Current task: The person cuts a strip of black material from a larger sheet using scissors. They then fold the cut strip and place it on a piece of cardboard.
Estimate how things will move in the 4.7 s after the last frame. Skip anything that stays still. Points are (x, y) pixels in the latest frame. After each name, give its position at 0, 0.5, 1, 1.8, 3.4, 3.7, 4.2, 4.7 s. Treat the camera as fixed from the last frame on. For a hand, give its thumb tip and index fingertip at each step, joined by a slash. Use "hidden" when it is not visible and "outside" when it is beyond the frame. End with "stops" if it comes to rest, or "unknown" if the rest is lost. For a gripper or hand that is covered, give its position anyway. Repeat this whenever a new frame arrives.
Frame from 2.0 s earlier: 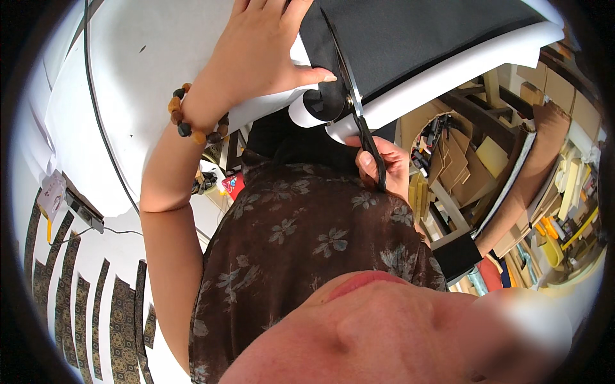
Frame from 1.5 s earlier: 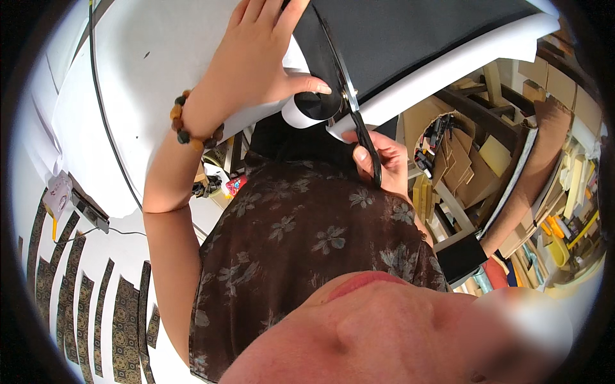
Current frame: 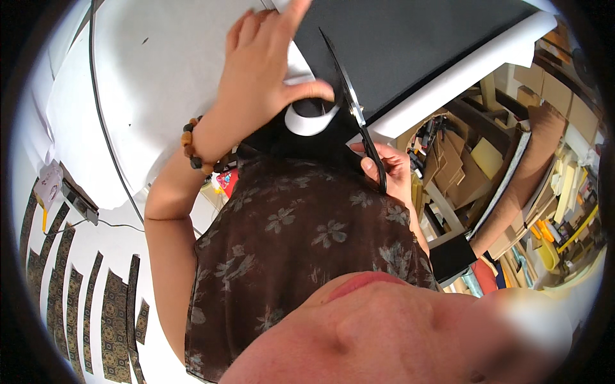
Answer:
large black-handled scissors: (357, 113) (358, 107) (353, 82) (361, 105) (362, 92) (361, 86) (349, 70) (358, 92)
black sheet with white backing: (408, 50) (402, 47) (400, 37) (408, 45) (404, 32) (399, 26) (401, 19) (401, 34)
left hand: (325, 77)/outside (319, 62)/outside (323, 67)/outside (320, 47)/outside (307, 42)/outside (311, 43)/outside (318, 54)/outside (300, 38)/outside
right hand: (360, 159)/(355, 145) (364, 155)/(357, 142) (360, 129)/(351, 119) (368, 150)/(361, 137) (369, 136)/(360, 125) (371, 128)/(361, 119) (361, 111)/(351, 106) (368, 136)/(360, 126)

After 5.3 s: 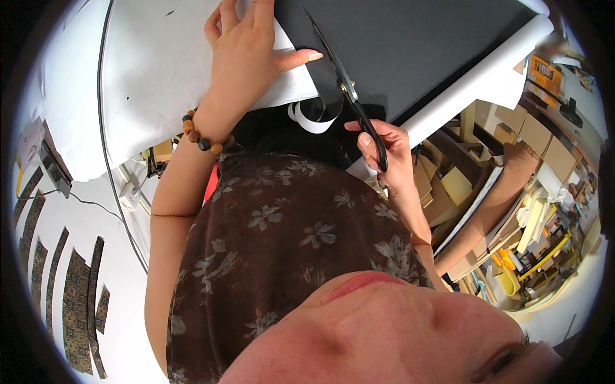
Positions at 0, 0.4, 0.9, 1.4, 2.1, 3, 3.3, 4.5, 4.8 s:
large black-handled scissors: (351, 94) (349, 93) (355, 104) (354, 93) (357, 108) (348, 92) (353, 101) (349, 96) (348, 93)
black sheet with white backing: (404, 50) (401, 46) (402, 53) (396, 38) (399, 48) (392, 39) (392, 51) stops
left hand: (308, 54)/outside (317, 66)/(285, 6) (307, 48)/outside (304, 46)/outside (317, 67)/(277, 16) (316, 80)/(270, 23) (293, 62)/(250, 12) (301, 89)/(271, 43) (292, 76)/(273, 44)
right hand: (358, 136)/(349, 127) (355, 136)/(347, 127) (360, 146)/(354, 134) (363, 138)/(357, 127) (365, 150)/(359, 136) (361, 135)/(354, 124) (368, 142)/(360, 130) (364, 137)/(357, 127) (364, 133)/(356, 124)

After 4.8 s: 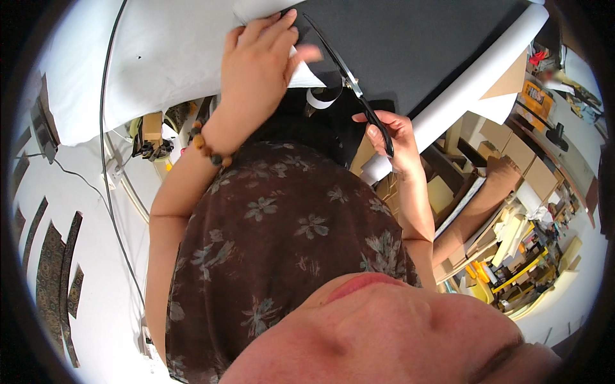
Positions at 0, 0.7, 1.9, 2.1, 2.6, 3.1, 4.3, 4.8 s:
large black-handled scissors: (355, 86) (352, 78) (346, 79) (343, 73) (319, 36) (352, 61) outside outside
black sheet with white backing: (408, 50) (400, 44) (390, 32) (391, 26) (382, 12) (395, 10) outside outside
left hand: (307, 61)/(296, 28) (315, 37)/outside (280, 23)/outside (283, 28)/outside stops
right hand: (365, 125)/(357, 118) (363, 114)/(353, 108) (358, 119)/(349, 111) (357, 112)/(349, 105) (337, 73)/(328, 71) (359, 106)/(359, 95) (307, 15)/(323, 18) (308, 18)/(326, 21)

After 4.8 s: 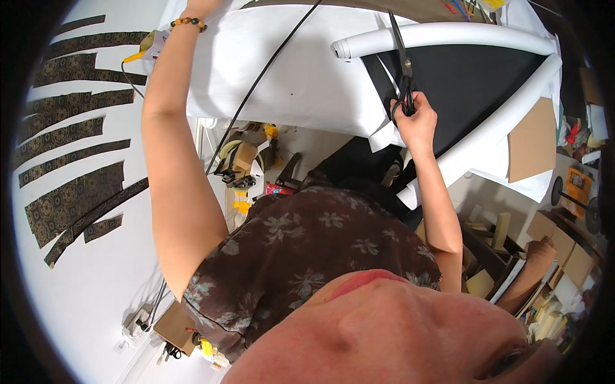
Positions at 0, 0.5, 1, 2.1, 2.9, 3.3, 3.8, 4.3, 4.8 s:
large black-handled scissors: (406, 67) (400, 65) (400, 67) (424, 138) (438, 176) (432, 168) (423, 165) (420, 161) (420, 160)
black sheet with white backing: (452, 86) (452, 86) (448, 78) (439, 115) (430, 122) stops
left hand: outside (343, 84)/(358, 74) (340, 24)/(342, 17) (377, 112)/(345, 60) (371, 123)/(343, 58) (374, 124)/(345, 57) (371, 124)/(344, 60) stops
right hand: (393, 101)/(404, 105) (390, 100)/(400, 102) (387, 102)/(397, 102) (418, 179)/(425, 171) (456, 202)/(447, 201) (453, 191)/(439, 192) (437, 192)/(428, 190) (433, 191)/(426, 187) (433, 192)/(426, 185)

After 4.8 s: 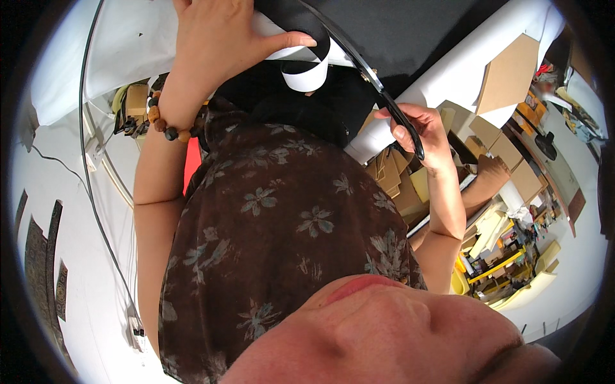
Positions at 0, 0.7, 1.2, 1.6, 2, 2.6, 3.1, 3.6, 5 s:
large black-handled scissors: (375, 82) (372, 80) (365, 68) (373, 84) (371, 81) (352, 58) (347, 55) (350, 61) (347, 57)
black sheet with white backing: (394, 29) (395, 28) (396, 28) (393, 27) (391, 24) (394, 17) (384, 5) (391, 10) (387, 2)
right hand: (392, 131)/(380, 115) (386, 126)/(377, 111) (378, 120)/(370, 103) (389, 130)/(380, 113) (382, 125)/(376, 109) (367, 102)/(358, 91) (362, 100)/(353, 88) (366, 110)/(357, 99) (364, 97)/(353, 88)

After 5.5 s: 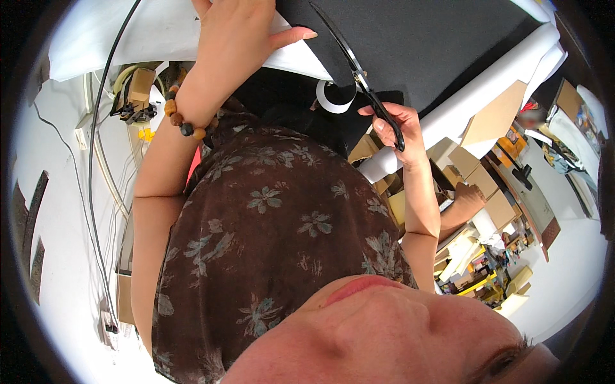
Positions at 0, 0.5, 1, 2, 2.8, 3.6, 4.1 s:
large black-handled scissors: (361, 81) (355, 64) (356, 79) (362, 83) (358, 76) (348, 52) (354, 80)
left hand: (288, 28)/outside (293, 27)/outside outside outside (310, 22)/outside (305, 20)/outside (306, 29)/outside
right hand: (372, 120)/(362, 111) (367, 103)/(355, 96) (368, 118)/(359, 110) (375, 123)/(360, 114) (368, 115)/(356, 109) (359, 91)/(346, 86) (365, 122)/(354, 113)

